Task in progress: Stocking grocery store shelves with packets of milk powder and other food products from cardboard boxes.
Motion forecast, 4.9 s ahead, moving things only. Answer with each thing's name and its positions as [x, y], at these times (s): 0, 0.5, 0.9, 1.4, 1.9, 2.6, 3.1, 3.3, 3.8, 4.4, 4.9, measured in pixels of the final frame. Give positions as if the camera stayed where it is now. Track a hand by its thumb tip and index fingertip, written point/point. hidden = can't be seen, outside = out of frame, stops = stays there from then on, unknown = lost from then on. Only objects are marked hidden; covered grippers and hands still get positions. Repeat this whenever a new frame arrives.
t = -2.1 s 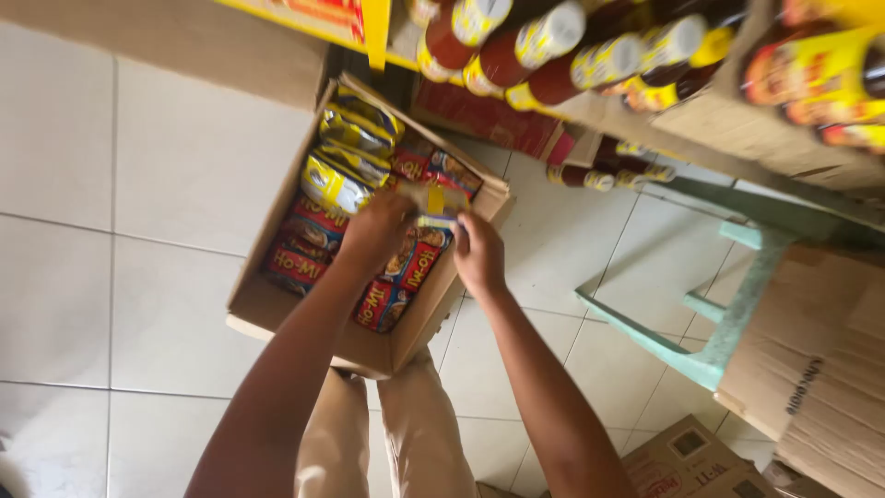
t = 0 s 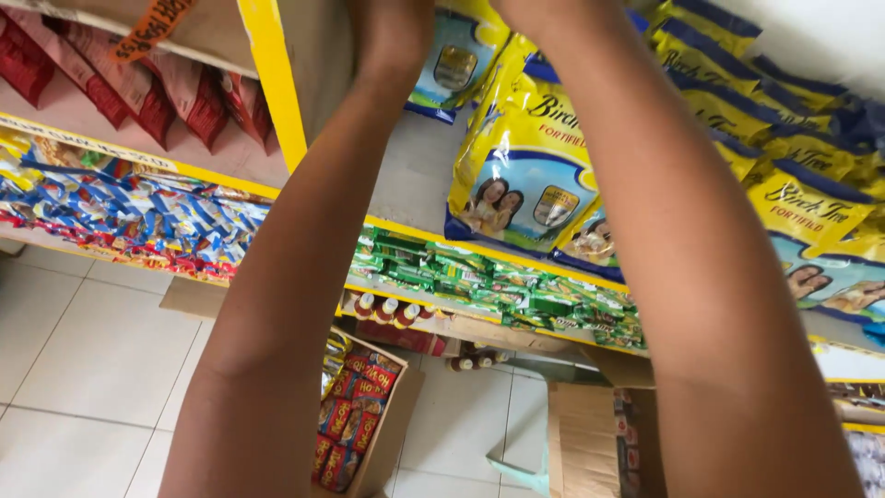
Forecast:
yellow Birch Tree milk powder packet: [454, 62] [443, 30] [462, 53] hidden hidden hidden hidden hidden [395, 48] stops
yellow Birch Tree milk powder packet: [317, 357] [317, 357] [317, 357] [317, 357] [317, 357] [323, 388] [317, 430] [317, 421] [377, 452] [474, 148] [458, 89]
left hand: outside/[418, 2] [463, 77]/outside [464, 84]/[452, 21] [317, 382]/[322, 365] [318, 412]/[317, 395] [321, 434]/[326, 428] outside/[287, 461] [327, 495]/[307, 456] [350, 429]/[359, 395] [441, 119]/[410, 104] [436, 56]/[414, 54]

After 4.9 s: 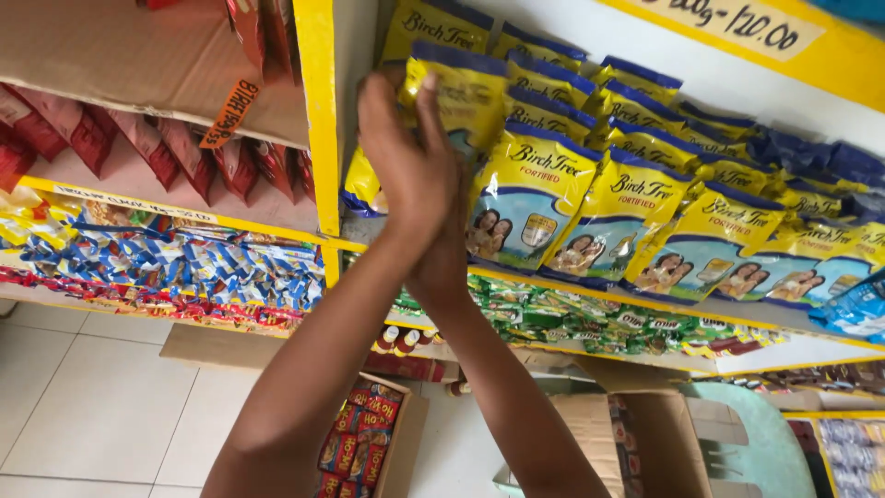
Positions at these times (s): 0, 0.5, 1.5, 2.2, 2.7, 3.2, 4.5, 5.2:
yellow Birch Tree milk powder packet: [454, 111] [441, 107] hidden hidden hidden hidden hidden [440, 81]
yellow Birch Tree milk powder packet: [329, 387] [329, 387] [329, 387] [329, 387] [315, 397] [333, 444] [430, 161] [422, 145]
left hand: [435, 82]/[414, 81] [397, 57]/[390, 47] [330, 403]/[328, 386] [327, 462]/[317, 437] [342, 492]/[325, 468] [322, 497]/[319, 465] [435, 210]/[361, 162] [438, 210]/[405, 170]
right hand: [385, 215]/[431, 160] [371, 208]/[400, 154] [401, 350]/[408, 319] [355, 435]/[362, 412] [332, 420]/[337, 416] [353, 464]/[349, 464] [433, 220]/[483, 189] [406, 202]/[449, 178]

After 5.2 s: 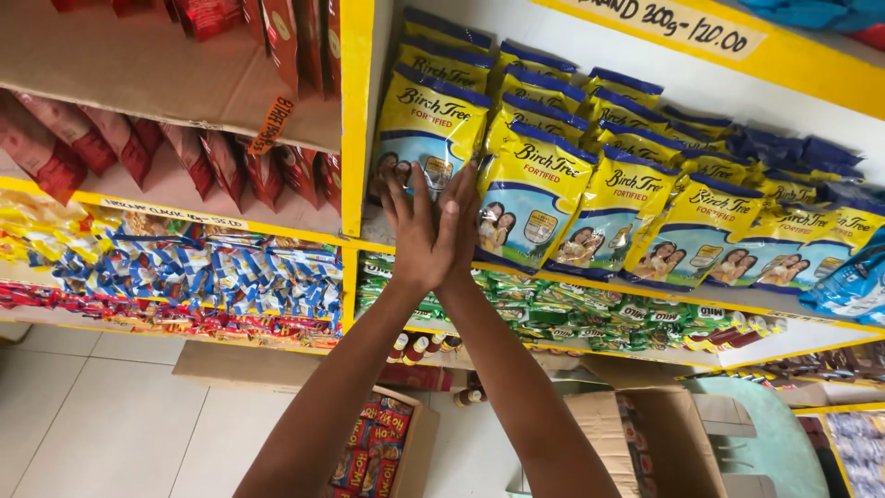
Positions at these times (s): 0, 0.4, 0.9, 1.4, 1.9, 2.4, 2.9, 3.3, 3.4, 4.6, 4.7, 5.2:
yellow Birch Tree milk powder packet: [429, 138] [429, 139] [436, 141] hidden hidden hidden hidden hidden hidden [376, 181] stops
yellow Birch Tree milk powder packet: [327, 371] [327, 371] [327, 371] [327, 371] [327, 371] [330, 403] [333, 435] [337, 464] [339, 468] [426, 214] [422, 206] [423, 197]
left hand: [452, 206]/[412, 166] [451, 206]/[405, 165] [452, 231]/[407, 194] [331, 422]/[325, 407] outside outside outside/[322, 476] outside outside [402, 265]/[376, 221] [395, 265]/[389, 223] [395, 268]/[406, 230]
right hand: [414, 201]/[458, 172] [420, 197]/[444, 163] [409, 204]/[418, 162] [393, 388]/[387, 358] [379, 430]/[380, 417] unknown

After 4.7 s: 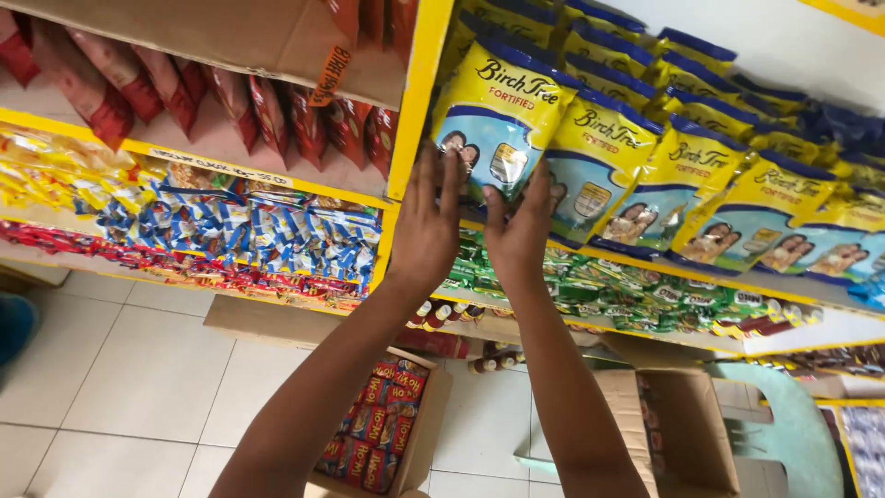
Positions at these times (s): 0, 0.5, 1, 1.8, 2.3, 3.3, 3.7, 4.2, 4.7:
yellow Birch Tree milk powder packet: [498, 125] [496, 115] [487, 112] [473, 147] stops
yellow Birch Tree milk powder packet: [356, 317] [356, 317] [356, 317] [356, 317] [356, 317] [363, 373] [365, 391] [374, 429] [377, 480]
left hand: [449, 203]/[450, 148] [446, 208]/[467, 160] [457, 219]/[465, 171] [443, 306]/[435, 259] [363, 462]/[345, 417] [381, 435]/[371, 420] [377, 440]/[344, 416] [372, 459]/[364, 437] [349, 464]/[355, 459]
right hand: [489, 188]/[540, 155] [498, 182]/[542, 152] [490, 178]/[496, 140] [483, 213]/[505, 163] [423, 370]/[426, 346] unknown

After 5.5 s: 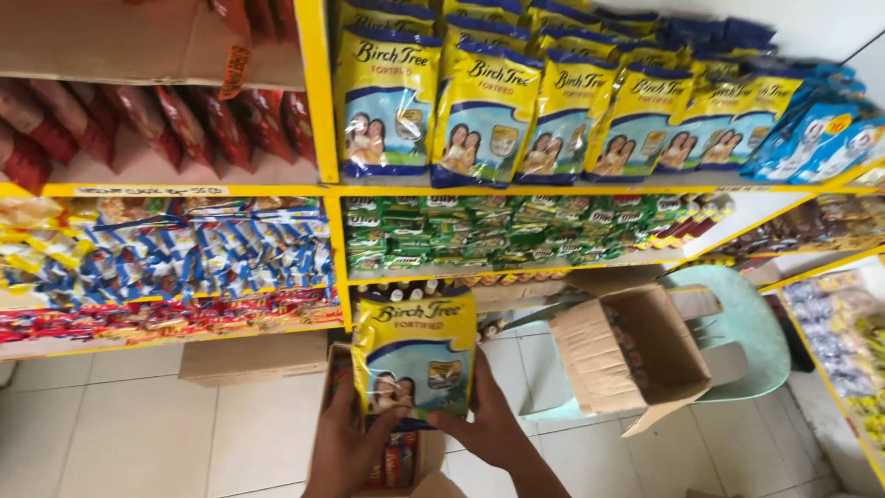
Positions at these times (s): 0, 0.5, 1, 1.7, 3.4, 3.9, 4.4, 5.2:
yellow Birch Tree milk powder packet: [413, 360] [438, 260] [447, 74] outside hidden hidden hidden hidden
left hand: [406, 414]/[385, 374] [412, 296]/[402, 270] [443, 162]/[402, 82] [403, 22]/outside unknown
right hand: [433, 412]/[457, 344] [457, 309]/[474, 252] [479, 154]/[509, 90] [434, 8]/outside outside outside outside outside

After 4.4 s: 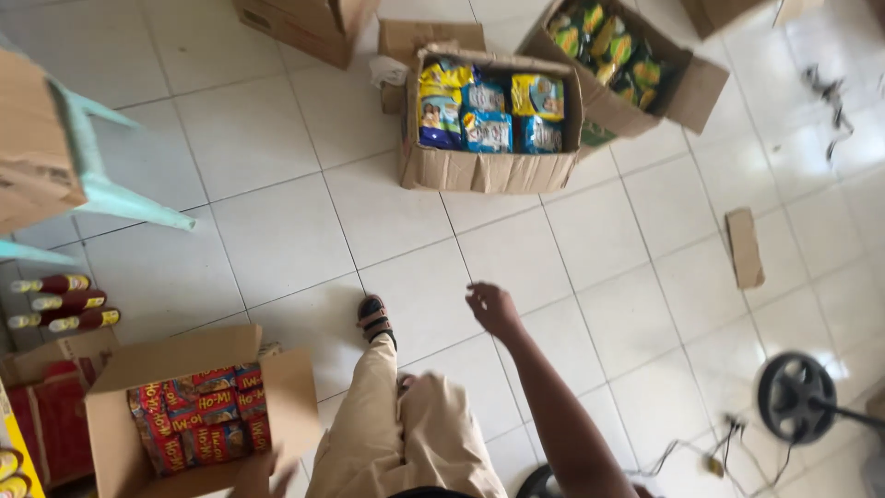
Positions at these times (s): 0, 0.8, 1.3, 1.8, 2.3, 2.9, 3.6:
cardboard box of yellow and blue milk packets: [491, 122] [490, 209] [474, 213] [385, 270] [132, 333] [99, 376] [99, 376]
blue Bear Brand milk powder packet: [488, 133] [488, 133] [488, 133] [488, 133] [488, 133] [9, 494] outside
left hand: [283, 461]/[271, 442] [401, 217]/[387, 215] [367, 236]/[365, 235] [232, 315]/[230, 310] outside outside outside
right hand: [467, 298]/[468, 292] [442, 289]/[448, 270] [427, 297]/[429, 294] [324, 382]/[331, 373] outside [62, 453]/[41, 412] outside

